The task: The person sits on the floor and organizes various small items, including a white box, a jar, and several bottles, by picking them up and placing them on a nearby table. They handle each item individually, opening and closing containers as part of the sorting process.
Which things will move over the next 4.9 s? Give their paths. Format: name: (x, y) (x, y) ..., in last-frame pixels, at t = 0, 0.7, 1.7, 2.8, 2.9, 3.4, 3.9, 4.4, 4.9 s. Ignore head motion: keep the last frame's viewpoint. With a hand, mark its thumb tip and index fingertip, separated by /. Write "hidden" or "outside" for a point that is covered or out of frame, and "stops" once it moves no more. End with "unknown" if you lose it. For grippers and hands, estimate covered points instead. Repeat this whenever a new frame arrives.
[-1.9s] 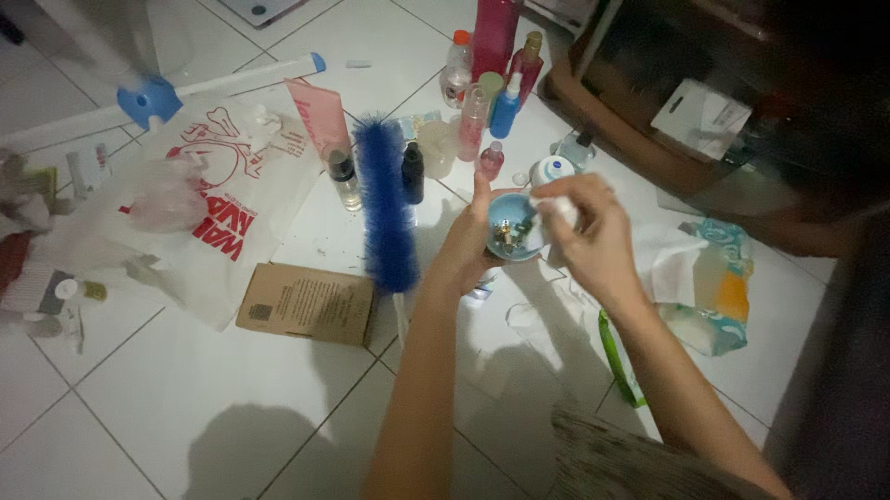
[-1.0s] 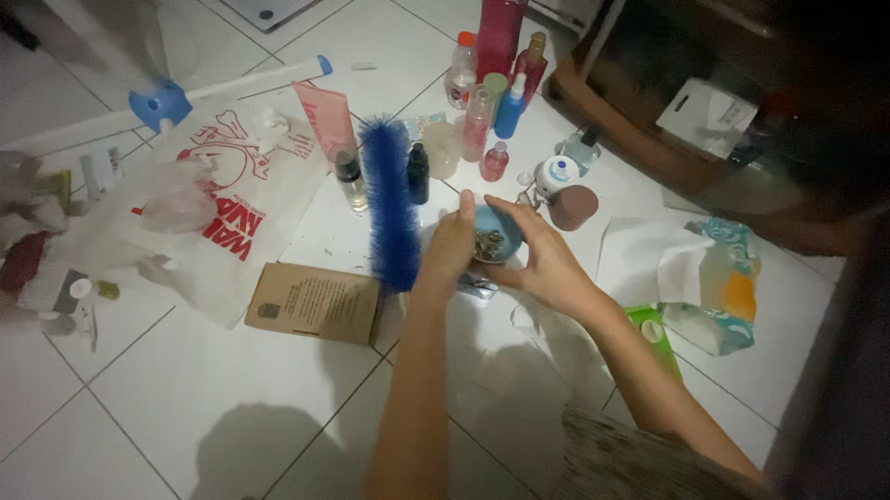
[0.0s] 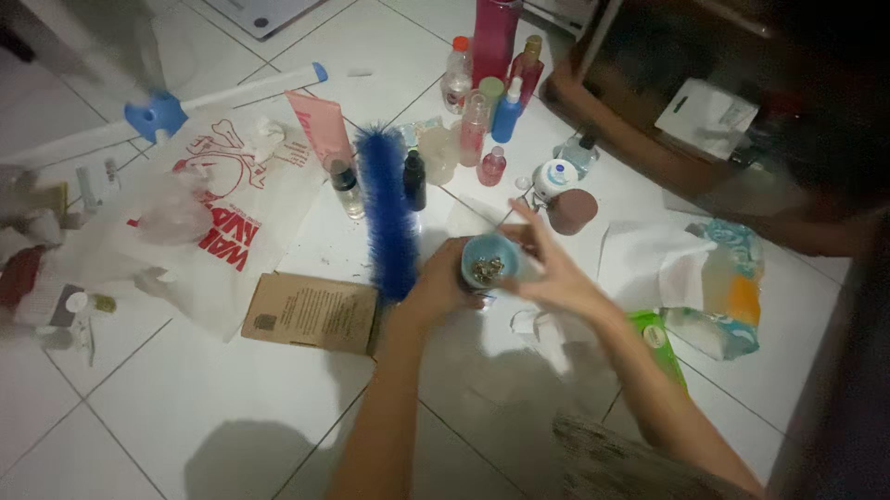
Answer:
white wet wipe: (567, 337) (567, 337) (577, 314) (533, 207) (532, 169) (599, 182) (619, 215) (634, 243) (618, 184)
white Nivea cream jar: (555, 178) (548, 173) (526, 214) (540, 232) (541, 234) (542, 206) (546, 202) (412, 173) (443, 213)
left hand: (484, 302)/(479, 242) (474, 310)/(472, 238) (518, 207)/(516, 177) (514, 200)/(519, 185) (518, 199)/(519, 184) (501, 188)/(530, 186) (517, 187)/(554, 192) (371, 161)/(409, 156) (436, 187)/(439, 168)
right hand: (507, 280)/(516, 207) (540, 184)/(584, 164) (589, 303)/(587, 291) (536, 216)/(531, 200) (547, 193)/(540, 200) (580, 214)/(568, 189) (602, 212)/(597, 170) (628, 199)/(623, 205) (571, 201)/(607, 161)

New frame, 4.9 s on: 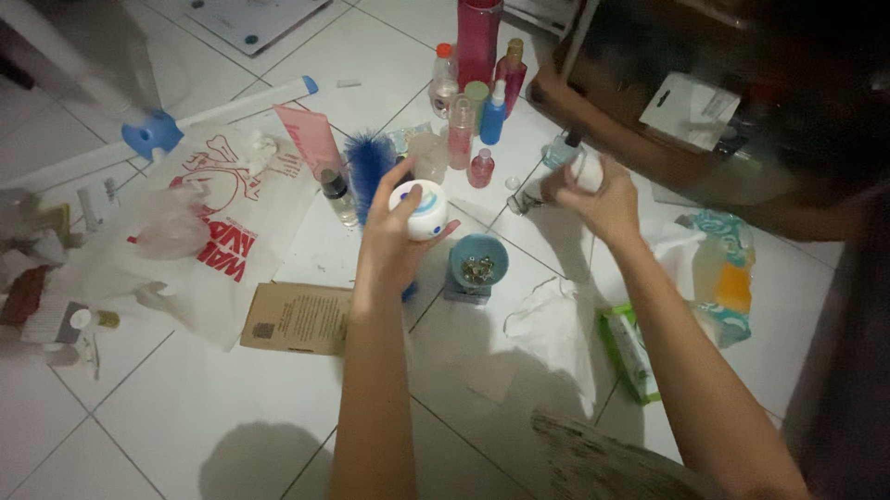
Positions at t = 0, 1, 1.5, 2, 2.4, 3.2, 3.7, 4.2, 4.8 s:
white wet wipe: (587, 172) (497, 168) (571, 217) (595, 206) (573, 204) (570, 208) (602, 217) (636, 227) (687, 224)
white Nivea cream jar: (419, 210) (493, 239) (511, 264) (517, 279) (516, 279) (521, 272) (557, 278) (554, 272) (554, 269)
round brown lidded container: (555, 187) (489, 205) (521, 219) (528, 239) (521, 235) (526, 224) (563, 238) (551, 228) (552, 225)
dark round container insert: hidden hidden hidden (516, 234) (498, 234) (530, 230) (552, 227) (558, 222) (615, 206)
left hand: (412, 186)/(416, 167) (466, 160)/(493, 168) (500, 176)/(540, 194) (489, 194)/(544, 213) (476, 191)/(537, 213) (484, 180)/(543, 196) (537, 186)/(591, 222) (531, 172)/(589, 204) (523, 165)/(585, 192)
right hand: (549, 193)/(581, 152) (520, 175)/(502, 133) (541, 262)/(539, 173) (575, 249)/(542, 188) (536, 255)/(520, 191) (531, 258)/(529, 181) (617, 190)/(621, 165) (587, 229)/(592, 209) (631, 211)/(631, 195)

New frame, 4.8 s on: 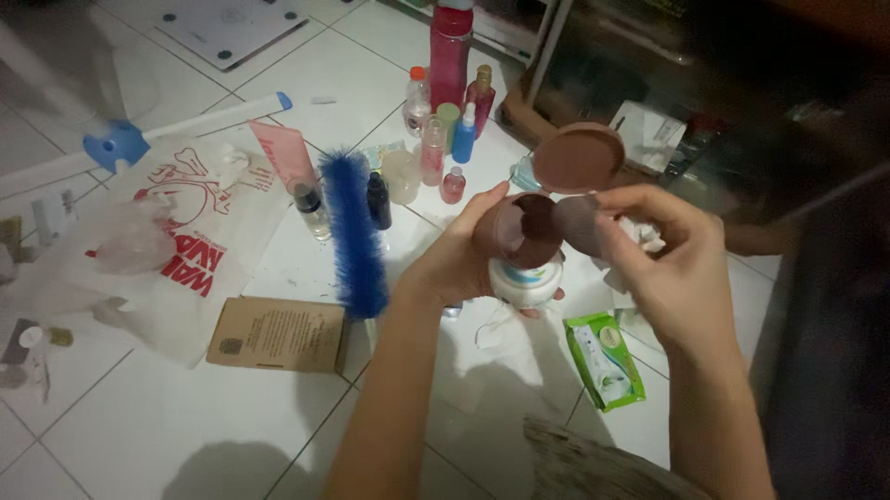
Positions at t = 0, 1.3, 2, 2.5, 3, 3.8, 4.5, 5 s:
white wet wipe: (640, 239) (637, 143) (560, 219) (543, 226) (529, 208) (507, 178) (513, 176) (563, 244)
white Nivea cream jar: (526, 281) (527, 281) (515, 272) (508, 271) (509, 273) hidden hidden (366, 222)
round brown lidded container: (520, 231) (524, 228) (501, 220) (490, 217) (490, 221) (493, 216) (517, 214) (330, 190)
dark round container insert: (578, 222) (525, 231) hidden hidden hidden hidden hidden hidden
left hand: (497, 185)/(553, 211) (496, 192)/(546, 215) (474, 185)/(534, 203) (464, 181)/(524, 199) (450, 190)/(520, 200) (497, 208)/(499, 195) (499, 201)/(486, 204) (296, 206)/(308, 182)
right hand: (592, 227)/(593, 213) (603, 140)/(613, 107) (508, 237)/(507, 189) (494, 234)/(496, 189) (489, 239)/(485, 193) (511, 199)/(509, 160) (536, 200)/(517, 175) (583, 262)/(572, 229)

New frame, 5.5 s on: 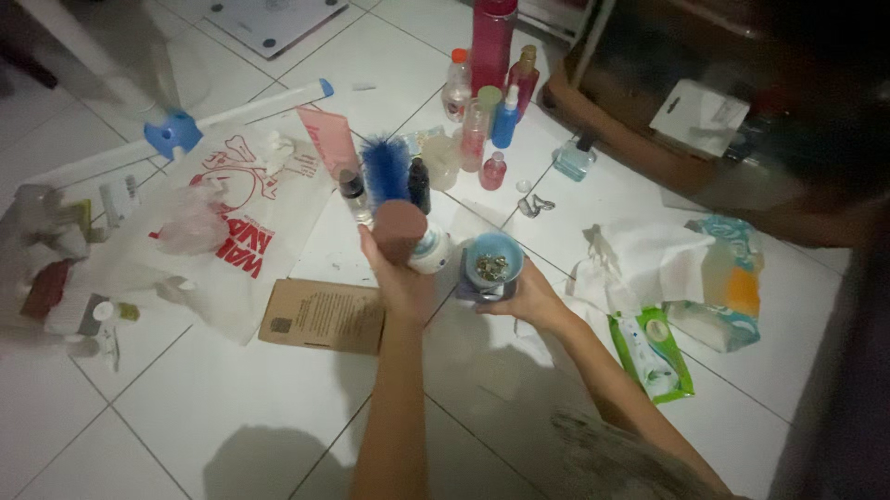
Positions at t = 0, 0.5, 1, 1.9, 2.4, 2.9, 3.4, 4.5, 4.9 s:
small light blue bowl of trinkets: (492, 260) (515, 193) hidden hidden hidden hidden hidden hidden outside
white Nivea cream jar: (430, 250) (444, 213) outside hidden outside outside outside outside outside
round brown lidded container: (399, 229) (410, 197) outside hidden outside outside hidden hidden hidden
small blue box: (480, 289) (486, 230) outside hidden hidden hidden hidden hidden hidden
small clear jar with white lid: hidden hidden (689, 53) hidden outside outside outside outside outside
left hand: (359, 233)/(395, 209) (367, 195)/(409, 175) outside unknown
right hand: (479, 311)/(490, 246) (498, 270)/(509, 229) (708, 65)/outside unknown

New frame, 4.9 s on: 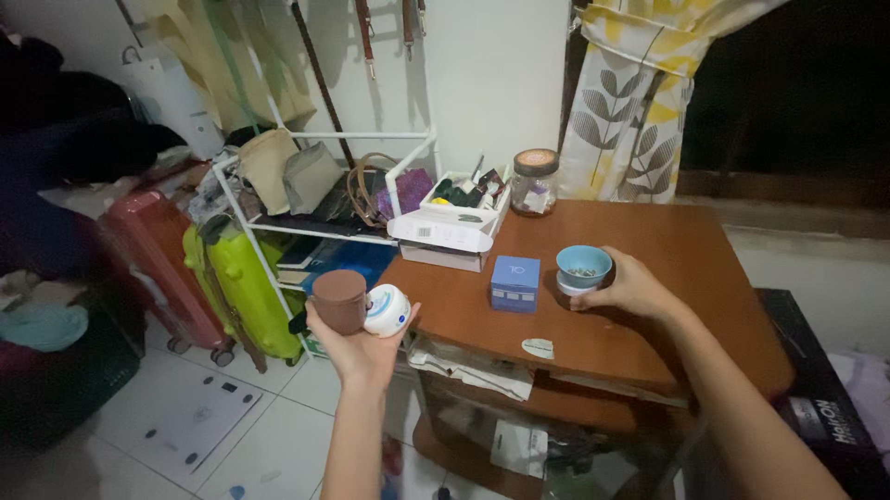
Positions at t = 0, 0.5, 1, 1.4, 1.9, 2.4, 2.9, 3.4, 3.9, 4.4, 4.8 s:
white Nivea cream jar: (385, 310) (394, 308) (425, 306) (435, 299) (466, 284) stops
round brown lidded container: (339, 300) (348, 297) (383, 292) (398, 284) (435, 269) (434, 261) (430, 267) (430, 266) (446, 267) (514, 159) (522, 186)
small blue box: (515, 283) (515, 283) (508, 288) (518, 240) (580, 202) (580, 197) (530, 213) (517, 210) stops
left hand: (306, 306)/(351, 282) (313, 304)/(361, 283) (349, 296)/(392, 274) (364, 285)/(408, 267) (403, 271)/(446, 255) (403, 264)/(452, 248) (401, 266)/(453, 252) (401, 266)/(452, 251) (413, 267)/(456, 248) (407, 267)/(464, 269) (408, 266)/(464, 268)
right hand: (580, 305)/(584, 264) (578, 306)/(587, 258) (516, 303)/(512, 261) (533, 252)/(531, 228) (589, 209)/(593, 183) (585, 205)/(585, 178) (544, 218)/(544, 201) (522, 217)/(530, 200) (470, 264)/(439, 224) (512, 170)/(506, 139) (518, 191)/(529, 170)

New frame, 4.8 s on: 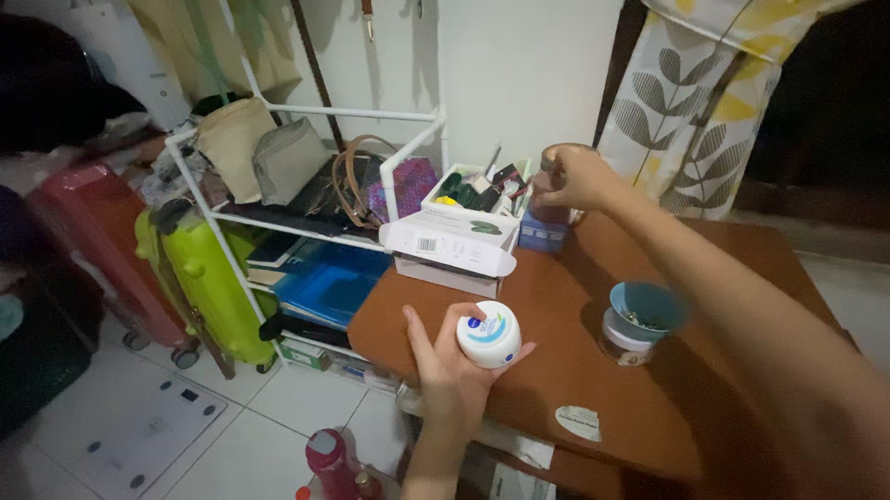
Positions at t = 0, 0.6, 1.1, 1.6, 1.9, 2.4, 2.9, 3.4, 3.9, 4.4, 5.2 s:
small light blue bowl of trinkets: (647, 310) (647, 310) (623, 305) (559, 251) (526, 238) (526, 235) (528, 233) (612, 226) (683, 238) (681, 246) (601, 209)
white Nivea cream jar: (488, 333) (485, 332) (483, 336) (488, 333) (487, 332) (496, 329) (513, 334) (572, 294) (551, 266) (547, 264) (551, 255)
small clear jar with white lid: (627, 343) (627, 343) (616, 337) (556, 284) (532, 268) (533, 268) (532, 267) (609, 260) (671, 275) (667, 281) (593, 244)
left hand: (405, 314)/(482, 319) (402, 309)/(476, 317) (446, 313)/(475, 314) (517, 358)/(479, 302) (516, 355)/(468, 299) (526, 354)/(480, 307) (544, 357)/(493, 310) (596, 317)/(546, 279) (571, 281)/(528, 257) (568, 282)/(523, 254) (574, 279)/(558, 254)
right hand: (543, 201)/(559, 176) (618, 322)/(602, 262) (630, 355)/(603, 293) (568, 287)/(548, 235) (534, 272)/(526, 221) (530, 268)/(527, 222) (530, 268)/(527, 221) (612, 262)/(608, 212) (683, 280)/(677, 225) (683, 287)/(672, 225) (600, 245)/(600, 187)

